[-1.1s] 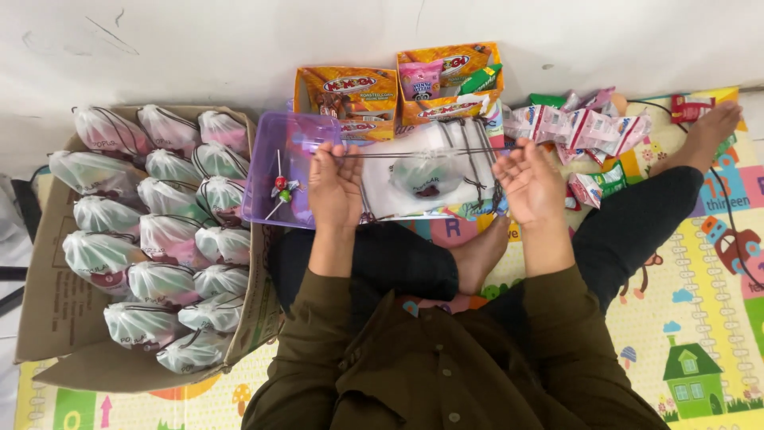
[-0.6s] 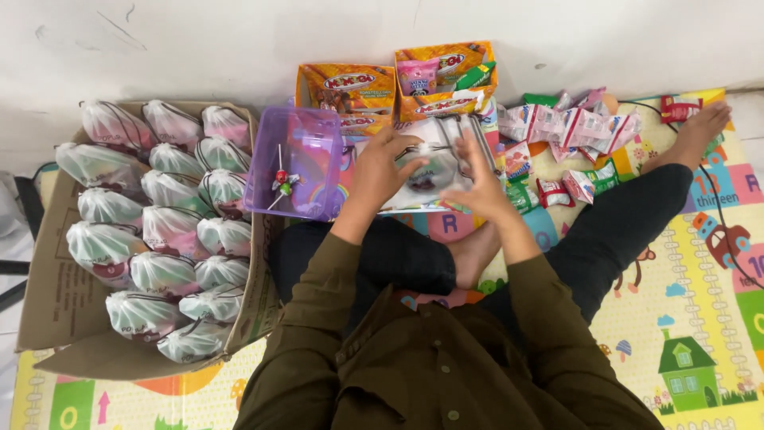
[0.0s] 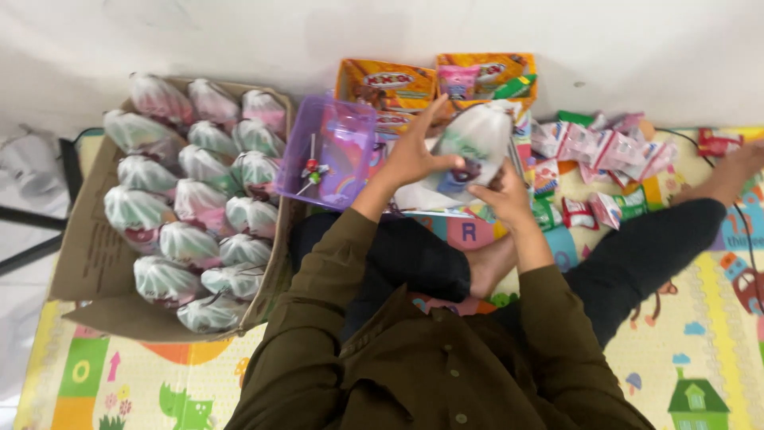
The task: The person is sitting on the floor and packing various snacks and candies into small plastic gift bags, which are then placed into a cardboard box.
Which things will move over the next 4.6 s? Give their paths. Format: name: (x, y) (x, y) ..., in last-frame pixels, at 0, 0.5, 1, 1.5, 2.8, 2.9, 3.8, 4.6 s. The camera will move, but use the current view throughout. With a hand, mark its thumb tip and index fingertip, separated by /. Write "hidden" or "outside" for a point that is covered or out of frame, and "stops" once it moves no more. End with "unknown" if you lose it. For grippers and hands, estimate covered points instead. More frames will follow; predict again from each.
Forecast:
filled translucent drawstring gift bag: (474, 147) (404, 145) (97, 195) (115, 239) (124, 251) stops
empty white gift bag with bear logo: hidden hidden (436, 168) (436, 168) (436, 168) (437, 169) (469, 164) (475, 165)
left hand: (465, 167)/(447, 93) (392, 181)/(381, 127) (110, 227)/(96, 208) (108, 266)/(93, 255) (406, 208)/(408, 200) (416, 199)/(417, 190) (454, 210)/(451, 209) (455, 193)/(471, 180)
right hand: (467, 190)/(485, 155) (435, 200)/(446, 145) (466, 189)/(462, 164) (480, 203)/(475, 182) (471, 221)/(469, 198) (468, 215)/(474, 189) (499, 187)/(516, 154) (453, 231)/(460, 199)

